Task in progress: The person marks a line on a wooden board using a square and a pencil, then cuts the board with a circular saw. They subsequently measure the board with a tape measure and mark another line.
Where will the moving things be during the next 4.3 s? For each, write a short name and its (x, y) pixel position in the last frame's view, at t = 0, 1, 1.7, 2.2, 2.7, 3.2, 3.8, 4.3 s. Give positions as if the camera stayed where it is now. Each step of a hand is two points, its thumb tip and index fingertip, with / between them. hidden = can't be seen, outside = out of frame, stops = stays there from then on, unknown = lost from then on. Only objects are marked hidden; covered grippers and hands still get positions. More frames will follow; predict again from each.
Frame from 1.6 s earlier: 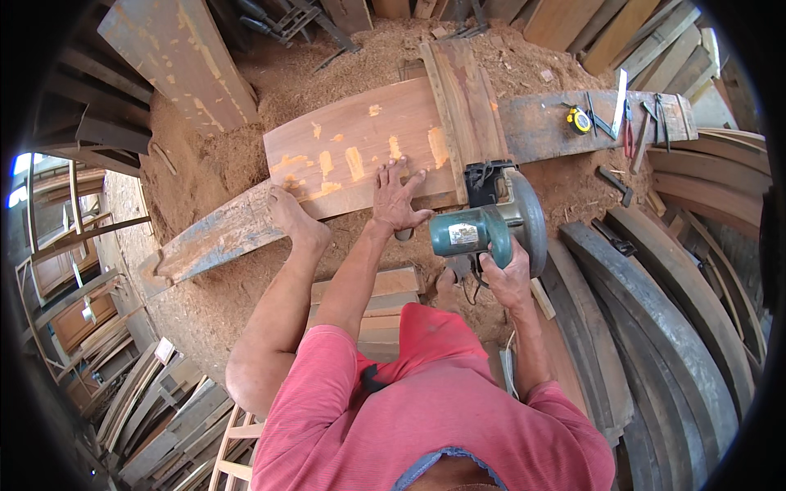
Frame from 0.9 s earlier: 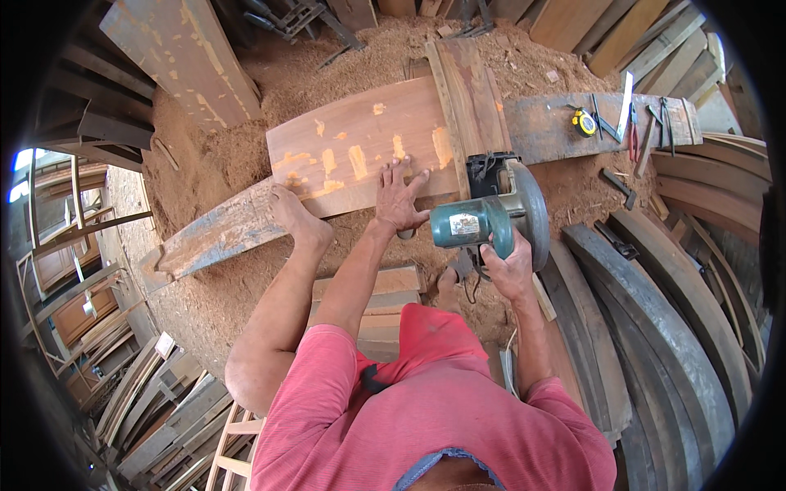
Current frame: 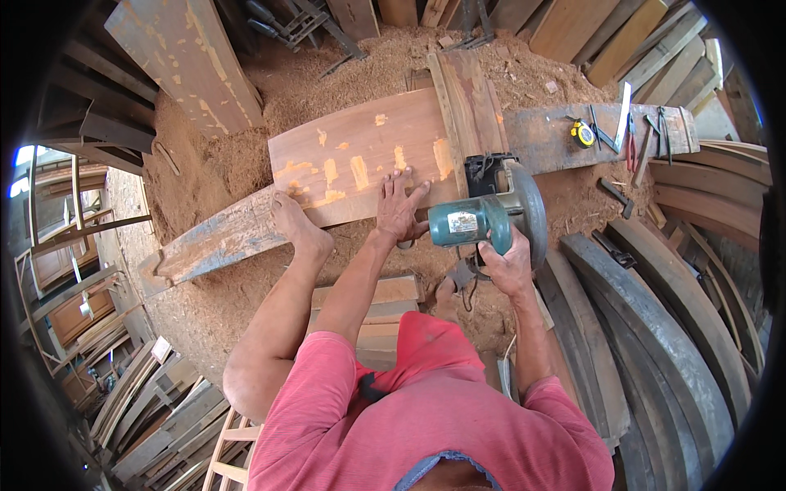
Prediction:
teal circular saw: (491, 217) (488, 207) (487, 198) (486, 190) (484, 183) (484, 173) (482, 161) (480, 151)
right hand: (484, 243)/(487, 233) (484, 233)/(485, 223) (483, 223)/(482, 209) (480, 212)/(486, 208) (482, 206)/(479, 191) (480, 194)/(479, 184) (478, 183)/(476, 170) (476, 172)/(474, 160)

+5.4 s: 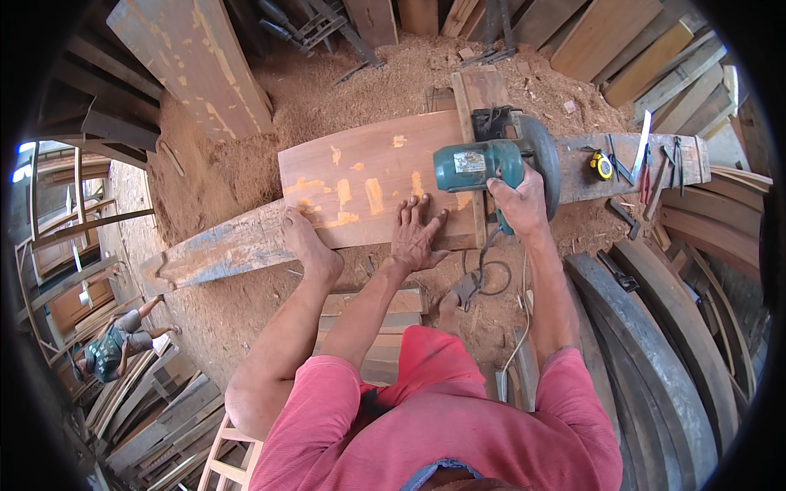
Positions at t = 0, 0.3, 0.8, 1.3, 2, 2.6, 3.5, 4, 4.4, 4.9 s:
teal circular saw: (497, 161) (498, 153) (496, 140) (494, 132) (493, 123) (486, 102) (583, 263) (544, 314) (538, 296) (545, 286)
left hand: (444, 253)/(444, 211) (444, 255)/(444, 212) (443, 254)/(445, 211) (444, 256)/(444, 213) (443, 256)/(444, 213) (441, 256)/(440, 213) (443, 247)/(440, 206) (435, 245)/(440, 190) (424, 242)/(435, 191) (430, 250)/(436, 197)
right hand: (494, 182)/(494, 172) (492, 174)/(493, 163) (491, 159)/(491, 151) (488, 149)/(489, 143) (486, 137)/(487, 131) (477, 109)/(480, 104) (582, 284)/(587, 270) (551, 318)/(552, 314) (540, 302)/(544, 297) (548, 286)/(555, 281)

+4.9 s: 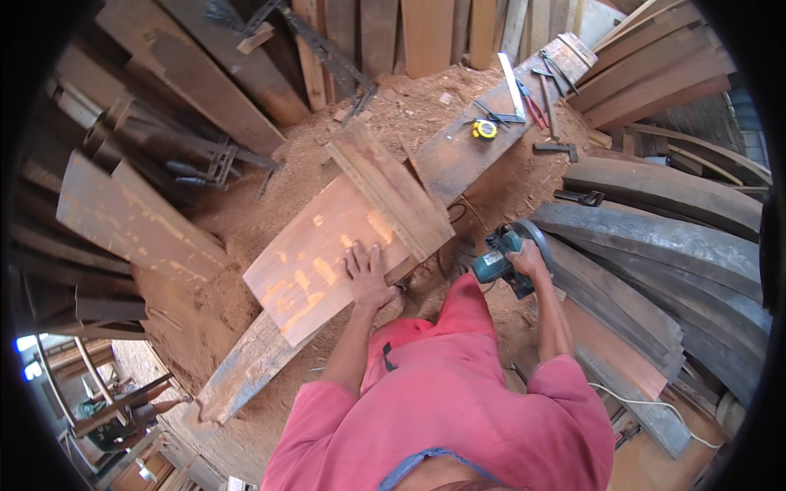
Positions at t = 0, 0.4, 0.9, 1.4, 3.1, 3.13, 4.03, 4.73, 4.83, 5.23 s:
teal circular saw: (508, 257) (517, 228) hidden hidden hidden hidden hidden (483, 203) stops
T-shaped wooden saw guide: (392, 189) (392, 189) (392, 189) (392, 189) (392, 189) (392, 189) (392, 189) (375, 207) (368, 206) (209, 336)
left hand: (394, 288)/(374, 245) (392, 287)/(370, 254) (392, 293)/(363, 263) (391, 299)/(363, 274) (396, 290)/(378, 248) (398, 287)/(379, 246) (401, 280)/(388, 250) (375, 302)/(371, 287) (365, 302)/(359, 293) (276, 359)/(273, 363)
right hand: (510, 255)/(515, 247) (514, 230)/(518, 225) (517, 209)/(517, 201) (509, 216)/(512, 210) (455, 200)/(455, 204) (453, 199)/(454, 204) (396, 248)/(401, 246) (459, 215)/(462, 210) (464, 214)/(467, 206) (453, 210)/(459, 209)

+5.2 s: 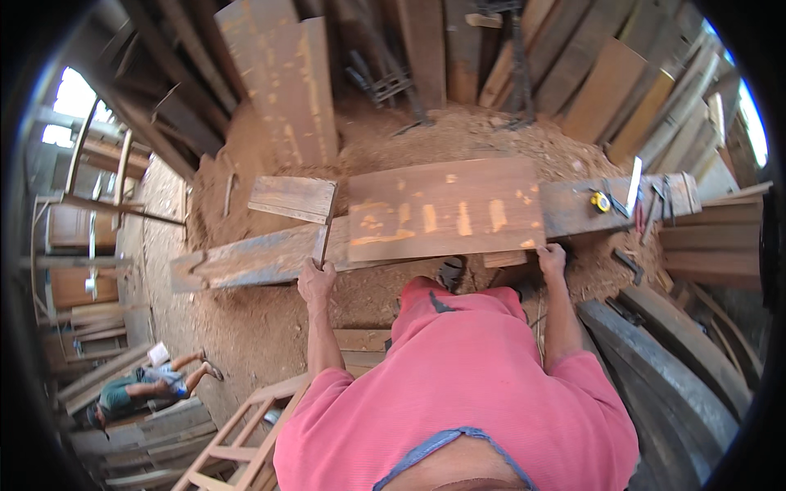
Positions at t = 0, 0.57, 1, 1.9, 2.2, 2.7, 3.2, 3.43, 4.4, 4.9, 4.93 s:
T-shaped wooden saw guide: (293, 199) (286, 240) stops
steel try square with black handle: (634, 188) (634, 188) (634, 188) (634, 188) (636, 191) (634, 192) (645, 185) (638, 189) (534, 178) (542, 198) (545, 200)
dark pencil: (612, 196) (612, 196) (612, 196) (612, 196) (642, 196) (624, 208) hidden hidden (568, 247) (575, 263) (575, 264)
left hand: (332, 262)/(324, 264) (335, 285)/(313, 279) (472, 226)/(458, 198) (486, 216)/(468, 191) (486, 216)/(467, 192) (487, 215)/(468, 191) (491, 215)/(469, 193) (497, 212)/(474, 190) (524, 250)/(521, 250) (525, 260)/(527, 254) (526, 255)/(528, 249)
right hand: (546, 246)/(550, 249) (551, 254)/(549, 259) (595, 259)/(594, 265) (613, 215)/(616, 209) (623, 220)/(631, 224) (621, 220)/(631, 224) (637, 209)/(636, 213) (629, 218)/(626, 225) (556, 252)/(554, 245) (537, 252)/(536, 250) (539, 254)/(539, 252)

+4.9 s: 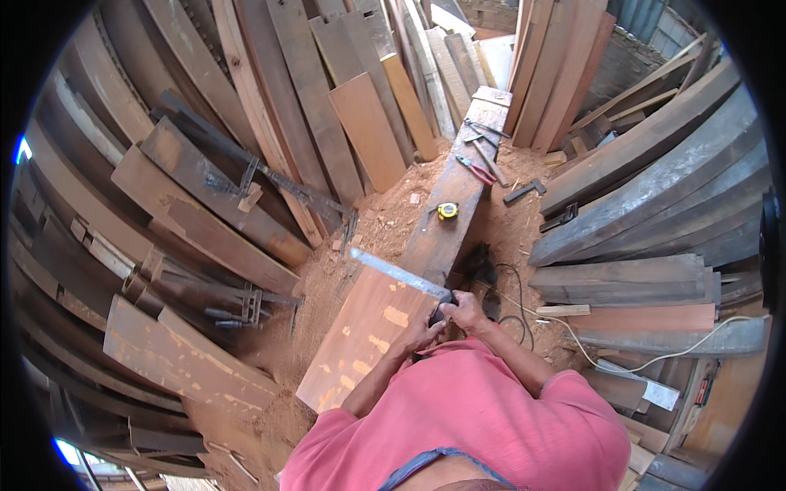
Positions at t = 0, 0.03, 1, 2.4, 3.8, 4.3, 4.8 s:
reddish wooden board with filler patches: (367, 338) (367, 337) (381, 334) (325, 321) (329, 275) (338, 262) (333, 263)
steel try square with black handle: (403, 276) (406, 275) (464, 257) (283, 246) (312, 207) (325, 187) (325, 190)
dark pencil: (471, 280) (472, 280) (502, 281) (430, 239) (419, 200) (431, 192) (428, 196)
left hand: (443, 320)/(441, 314) (440, 318)/(438, 309) (340, 306)/(341, 314) (246, 372)/(264, 377) (257, 334)/(273, 339) (263, 318)/(278, 325) (262, 314)/(276, 323)
right hand: (444, 306)/(442, 304) (447, 304)/(445, 302) (489, 293)/(493, 297) (408, 251)/(407, 247) (408, 220)/(397, 205) (417, 208)/(412, 197) (412, 213)/(404, 198)

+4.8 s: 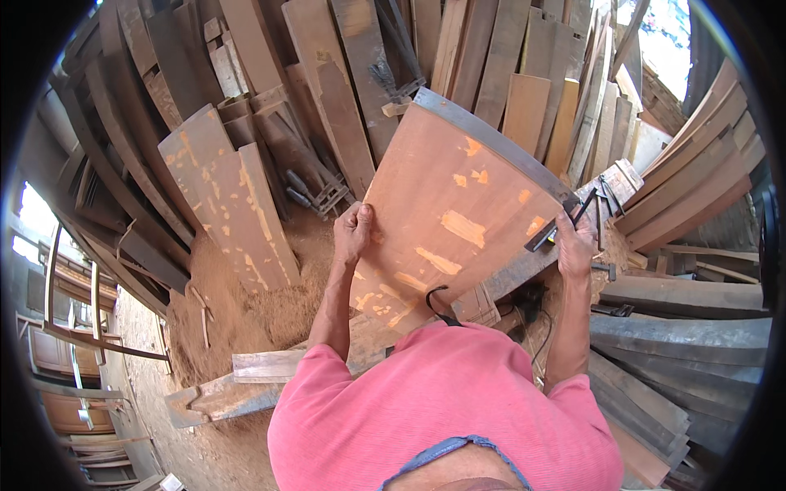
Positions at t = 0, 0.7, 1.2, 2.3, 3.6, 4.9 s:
reddish wooden board with filler patches: (442, 209) (426, 211) (417, 215) (359, 261) (416, 245) (412, 244)
steel try square with black handle: (500, 145) (474, 136) (475, 141) (455, 137) (458, 145) (408, 163)
dark pencil: (585, 206) (561, 190) (566, 191) (526, 166) (549, 150) (566, 160)
left hand: (365, 206)/(367, 223) (350, 203)/(355, 219) (344, 205)/(349, 224) (322, 229)/(346, 209) (312, 264)/(317, 247) (317, 256)/(321, 243)
right hand: (559, 211)/(557, 196) (540, 197)/(536, 184) (540, 201)/(535, 192) (479, 168)/(474, 179) (528, 165)/(507, 178) (521, 152)/(512, 145)

